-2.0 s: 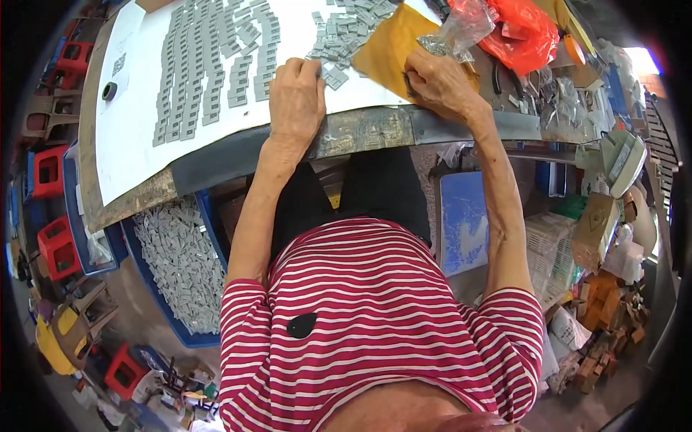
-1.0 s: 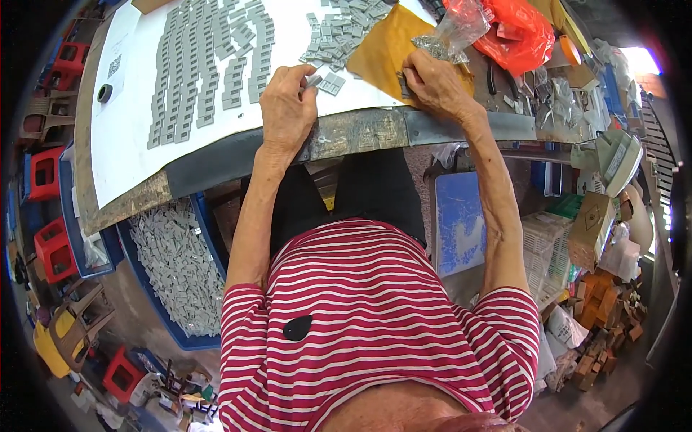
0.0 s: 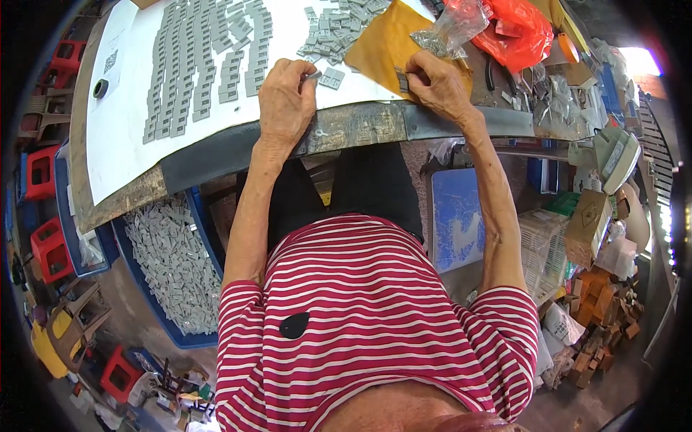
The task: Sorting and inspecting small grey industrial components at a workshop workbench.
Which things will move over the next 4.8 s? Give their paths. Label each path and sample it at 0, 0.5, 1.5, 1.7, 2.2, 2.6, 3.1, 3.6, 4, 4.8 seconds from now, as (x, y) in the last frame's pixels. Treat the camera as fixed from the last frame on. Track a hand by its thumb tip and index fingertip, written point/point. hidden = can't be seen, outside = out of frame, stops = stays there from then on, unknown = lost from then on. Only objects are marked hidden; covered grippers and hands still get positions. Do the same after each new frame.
small flat grey plastic piece: (314, 76) (312, 71) (311, 65) (312, 66) (313, 67) (310, 65) (322, 77) (347, 91) (345, 96) (351, 97)
tiny silver metal insert: hidden hidden hidden (423, 72) (423, 74) (421, 74) (415, 72) (354, 93) (359, 91) (362, 98)
left hand: (310, 80)/(311, 74) (309, 77)/(308, 72) (305, 74)/(305, 67) (306, 74)/(305, 67) (307, 74)/(306, 67) (304, 72)/(303, 65) (317, 81)/(323, 75) (343, 96)/(347, 86) (340, 90)/(347, 88) (349, 99)/(353, 92)
right hand: (413, 75)/(415, 71) (415, 71)/(417, 70) (424, 73)/(422, 72) (428, 74)/(426, 70) (428, 75)/(426, 70) (426, 73)/(424, 70) (421, 71)/(417, 64) (362, 89)/(354, 80) (367, 90)/(360, 82) (371, 97)/(366, 89)

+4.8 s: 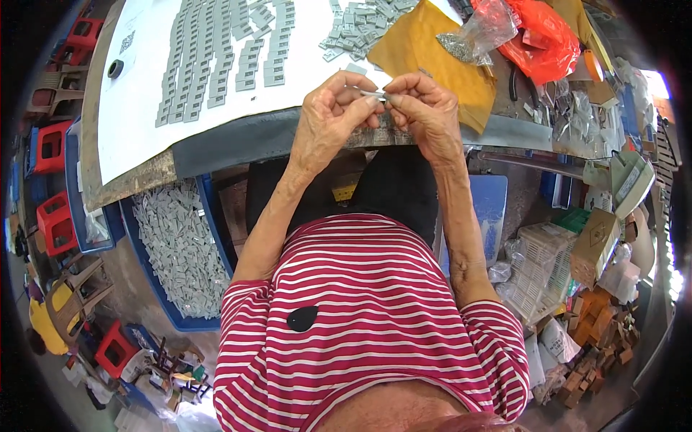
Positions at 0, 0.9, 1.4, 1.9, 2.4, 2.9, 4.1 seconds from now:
small flat grey plastic piece: (373, 95) (370, 104) (372, 102) (354, 105) (259, 99) (248, 93) hidden
left hand: (371, 97)/(375, 91) (366, 104)/(370, 96) (367, 107)/(371, 98) (349, 114)/(349, 99) (266, 101)/(261, 89) (241, 100)/(239, 91) (255, 97)/(258, 89)
right hand: (393, 97)/(388, 88) (385, 105)/(383, 97) (386, 101)/(383, 97) (369, 99)/(365, 98) (349, 89)/(341, 89) (372, 94)/(365, 90) (445, 73)/(442, 73)

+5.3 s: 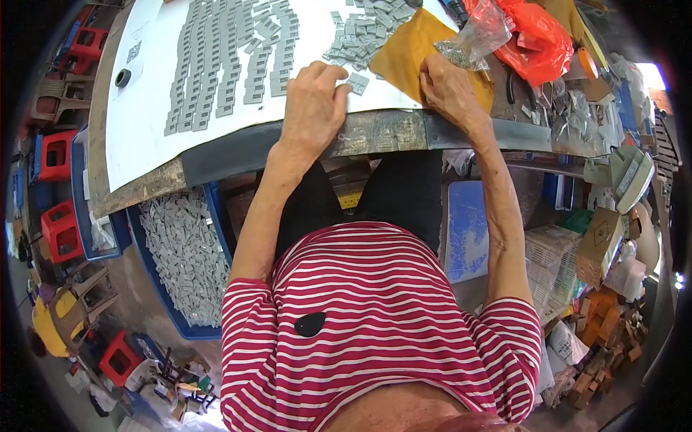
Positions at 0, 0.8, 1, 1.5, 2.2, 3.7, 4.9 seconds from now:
small flat grey plastic piece: (356, 87) (360, 91) (361, 92) (363, 94) (379, 108) (377, 114) (253, 109)
tiny silver metal insert: hidden (441, 73) (446, 75) (445, 77) (390, 106) (380, 112) hidden
left hand: (343, 86)/(343, 77) (355, 93)/(369, 85) (353, 96)/(366, 88) (363, 95)/(363, 82) (369, 102)/(368, 102) (373, 117)/(374, 107) (249, 115)/(245, 107)
right hand: (424, 72)/(428, 69) (445, 72)/(448, 80) (449, 72)/(449, 79) (451, 78)/(446, 77) (396, 107)/(393, 99) (388, 109)/(383, 110) (390, 99)/(381, 99)

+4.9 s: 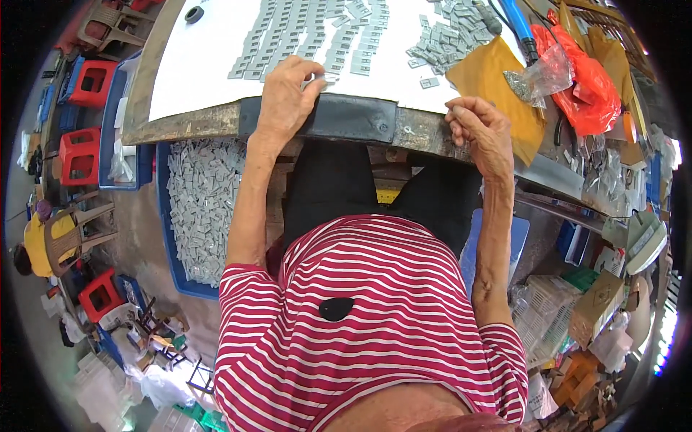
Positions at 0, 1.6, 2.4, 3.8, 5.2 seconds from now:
small flat grey plastic piece: (429, 82) (429, 82) (430, 85) (438, 107) (440, 118)
tiny silver metal insert: hidden hidden hidden (469, 107) (442, 117)
left hand: (322, 83)/(320, 75) (364, 91)/(368, 84) (422, 86)/(423, 79) (434, 101)/(436, 96) (435, 110)/(437, 106)
right hand: (459, 109)/(450, 106) (496, 107)/(497, 105) (501, 101)/(500, 105) (476, 106)/(473, 105) (446, 118)/(444, 116)

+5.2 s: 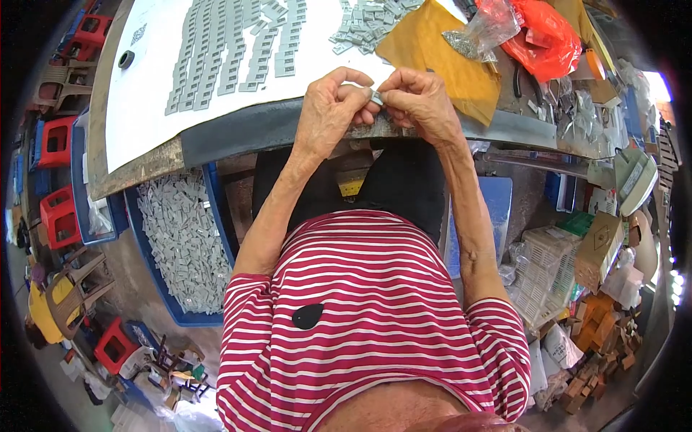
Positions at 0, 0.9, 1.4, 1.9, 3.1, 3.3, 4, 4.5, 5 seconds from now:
small flat grey plastic piece: (376, 98) (352, 96) (288, 83) (282, 82) stops
left hand: (369, 91)/(372, 86) (346, 103)/(344, 90) (287, 87)/(281, 77) (278, 86)/(274, 77) (324, 80)/(329, 75) (335, 62)/(339, 53) (366, 31)/(365, 23) (375, 32)/(372, 26) (366, 35)/(360, 32)
right hand: (384, 96)/(382, 95) (372, 90)/(367, 91) (404, 82)/(393, 80) (416, 87)/(404, 85) (433, 72)/(433, 69) (435, 74)/(435, 71) (437, 72)/(438, 68) (445, 62)/(444, 69) (443, 63)/(445, 75)

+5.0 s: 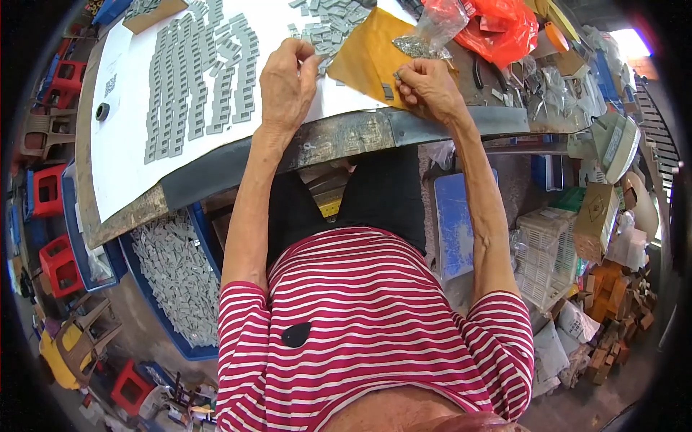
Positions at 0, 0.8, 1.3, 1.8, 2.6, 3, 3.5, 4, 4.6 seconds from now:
small flat grey plastic piece: (319, 58) (332, 80) (356, 100) (351, 111) (344, 113) (341, 125) (344, 137) (343, 139) (343, 133)
tiny silver metal insert: (397, 75) (399, 79) (403, 87) (367, 105) (344, 122) (354, 122) hidden hidden hidden
left hand: (315, 59)/(309, 57) (324, 82)/(319, 79) (347, 99)/(347, 95) (341, 110)/(345, 104) (340, 118)/(344, 104) (333, 125)/(343, 113) (335, 132)/(336, 119) stops
right hand: (397, 71)/(401, 82) (401, 75)/(402, 82) (410, 85)/(404, 87) (374, 105)/(371, 102) (348, 131)/(345, 126) (360, 122)/(356, 116) (352, 137)/(353, 127) (351, 143)/(349, 136) (350, 133)/(349, 134)

